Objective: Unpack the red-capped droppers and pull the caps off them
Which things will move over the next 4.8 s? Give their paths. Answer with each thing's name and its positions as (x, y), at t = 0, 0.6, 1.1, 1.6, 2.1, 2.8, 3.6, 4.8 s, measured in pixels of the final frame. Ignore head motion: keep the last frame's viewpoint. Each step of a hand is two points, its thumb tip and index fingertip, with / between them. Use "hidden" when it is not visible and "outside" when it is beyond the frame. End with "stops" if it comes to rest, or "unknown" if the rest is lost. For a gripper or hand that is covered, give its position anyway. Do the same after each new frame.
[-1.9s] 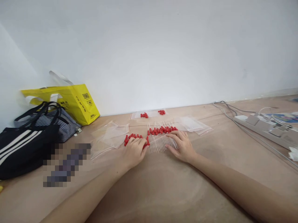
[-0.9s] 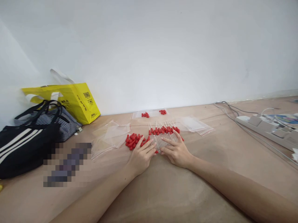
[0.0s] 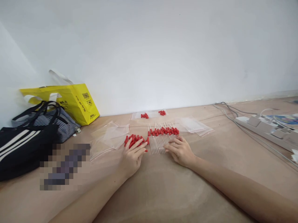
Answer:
red rubber cap: (146, 151) (127, 135) (126, 138) hidden hidden hidden hidden hidden
clear glass dropper tube: (163, 149) (162, 140) (163, 144) hidden hidden hidden hidden hidden
red rubber cap: hidden hidden hidden hidden hidden (152, 150) (154, 151) (124, 136)
clear glass dropper tube: hidden hidden hidden hidden hidden (159, 149) (159, 151) (168, 142)
left hand: (145, 152)/(150, 152) (126, 137)/(125, 133) (127, 136)/(124, 138) (140, 131)/(138, 133) (148, 128)/(145, 132) (150, 150)/(149, 152) (153, 152)/(155, 151) (124, 139)/(124, 134)
right hand: (166, 150)/(162, 149) (167, 142)/(161, 142) (164, 146)/(162, 147) (172, 151)/(171, 153) (171, 150)/(170, 152) (163, 149)/(158, 144) (161, 150)/(156, 149) (172, 142)/(166, 139)

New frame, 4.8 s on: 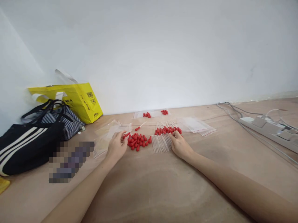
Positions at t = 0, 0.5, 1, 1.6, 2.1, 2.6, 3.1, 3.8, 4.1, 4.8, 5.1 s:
red rubber cap: (127, 134) (114, 135) (128, 133) hidden hidden hidden hidden hidden hidden hidden hidden
red rubber cap: (137, 129) (137, 129) (137, 129) (137, 129) (141, 126) (156, 151) (158, 149) (159, 153) (159, 153) (159, 154) (146, 150)
clear glass dropper tube: (143, 124) (143, 124) (143, 124) (143, 124) (149, 125) (163, 150) (163, 149) (164, 152) (164, 153) (164, 153) (170, 147)
left hand: (127, 138)/(127, 133) (119, 135)/(119, 136) (124, 134)/(124, 134) (139, 128)/(136, 128) (141, 129)/(140, 129) (156, 151)/(155, 153) (157, 151)/(161, 146) (156, 153)/(160, 154) (156, 154)/(159, 156) (156, 155)/(160, 156) (146, 152)/(149, 152)
right hand: (174, 141)/(168, 139) (171, 143)/(166, 140) (170, 143)/(166, 140) (170, 143)/(167, 141) (174, 151)/(172, 136) (166, 152)/(163, 147) (167, 149)/(160, 148) (168, 151)/(163, 153) (169, 151)/(163, 153) (168, 152)/(163, 154) (174, 148)/(169, 148)

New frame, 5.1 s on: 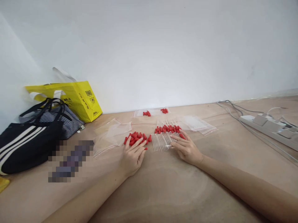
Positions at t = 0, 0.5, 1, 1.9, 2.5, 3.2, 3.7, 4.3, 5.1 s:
red rubber cap: (145, 149) (136, 142) (126, 136) hidden hidden hidden hidden hidden hidden
clear glass dropper tube: (169, 146) (171, 140) (166, 141) hidden hidden hidden hidden hidden hidden
red rubber cap: hidden hidden hidden hidden (164, 123) (156, 122) (143, 142) (152, 158) (158, 153)
clear glass dropper tube: hidden hidden hidden hidden hidden (159, 115) (148, 130) (162, 157) (164, 153)
left hand: (146, 151)/(149, 151) (136, 143)/(138, 141) (127, 138)/(126, 137) (148, 127)/(147, 128) (170, 126)/(165, 125) (155, 125)/(155, 122) (142, 146)/(142, 145) (151, 159)/(152, 157) (156, 154)/(160, 154)
right hand: (174, 146)/(169, 147) (173, 139)/(167, 136) (168, 140)/(164, 140) (176, 143)/(173, 144) (173, 153)/(171, 135) (169, 152)/(167, 132) (160, 154)/(161, 132) (168, 160)/(165, 153) (166, 153)/(164, 155)

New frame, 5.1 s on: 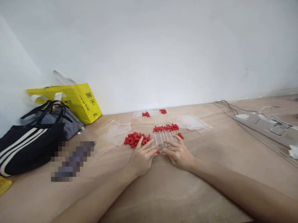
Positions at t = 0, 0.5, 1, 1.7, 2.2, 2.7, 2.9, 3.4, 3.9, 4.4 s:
red rubber cap: (157, 152) (152, 151) (147, 147) (135, 140) (132, 134) hidden hidden hidden hidden hidden
clear glass dropper tube: (163, 152) (163, 151) (175, 139) (173, 140) hidden hidden hidden hidden hidden hidden
red rubber cap: hidden hidden hidden hidden hidden (154, 130) hidden hidden hidden (154, 148)
clear glass dropper tube: hidden hidden hidden hidden hidden hidden hidden (147, 126) (145, 122) (160, 148)
left hand: (155, 153)/(159, 153) (149, 152)/(154, 154) (146, 149)/(150, 145) (138, 140)/(138, 139) (137, 133)/(136, 134) (155, 129)/(153, 130) unknown
right hand: (165, 152)/(163, 154) (168, 151)/(165, 154) (177, 138)/(172, 137) (174, 139)/(171, 138) (174, 139)/(172, 138) (174, 139)/(172, 139) (173, 139)/(172, 139) (173, 139)/(171, 140) (173, 139)/(171, 138) (163, 150)/(158, 144)

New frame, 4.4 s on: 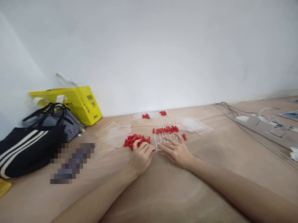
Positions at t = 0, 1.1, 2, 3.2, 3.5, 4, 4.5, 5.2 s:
red rubber cap: (154, 151) (155, 155) (139, 140) hidden hidden hidden hidden hidden
clear glass dropper tube: (160, 151) (161, 155) (179, 141) (182, 142) hidden hidden hidden hidden
red rubber cap: hidden hidden hidden hidden hidden (151, 136) (156, 152) (157, 155)
clear glass dropper tube: hidden hidden hidden hidden hidden (156, 129) (162, 152) (162, 155)
left hand: (154, 150)/(155, 152) (154, 155)/(156, 156) (139, 145)/(143, 138) (155, 130)/(152, 131) (156, 130)/(153, 130) (150, 137)/(149, 141) (154, 154)/(155, 152) (154, 155)/(159, 155)
right hand: (163, 152)/(158, 146) (164, 154)/(161, 155) (182, 138)/(179, 140) (186, 137)/(185, 136) (183, 136)/(181, 135) (178, 135)/(177, 129) (164, 152)/(159, 150) (167, 155)/(160, 154)

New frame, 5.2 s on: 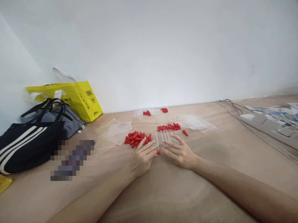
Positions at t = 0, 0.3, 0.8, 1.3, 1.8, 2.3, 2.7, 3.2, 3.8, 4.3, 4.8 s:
red rubber cap: (158, 153) (158, 154) (158, 155) (146, 148) (136, 141) (135, 127) (128, 134) hidden hidden hidden hidden
clear glass dropper tube: (163, 153) (164, 154) (163, 155) (178, 137) (176, 139) (178, 139) hidden hidden hidden hidden hidden
red-capped glass dropper: hidden hidden hidden hidden hidden hidden hidden hidden (152, 119) (157, 149) (158, 149)
left hand: (155, 153)/(160, 153) (152, 155)/(160, 155) (153, 156)/(161, 155) (143, 150)/(149, 145) (137, 142)/(137, 139) (132, 127)/(130, 127) (129, 132)/(127, 133) (157, 126)/(153, 127) (155, 121)/(153, 122) (155, 150)/(154, 151) (156, 150)/(159, 147)
right hand: (169, 153)/(161, 152) (169, 154)/(162, 153) (169, 154)/(162, 155) (180, 138)/(173, 134) (178, 137)/(174, 138) (178, 134)/(176, 133) (177, 134)/(175, 134) (178, 135)/(176, 135) (178, 135)/(175, 134) (165, 150)/(161, 145) (167, 149)/(160, 148)

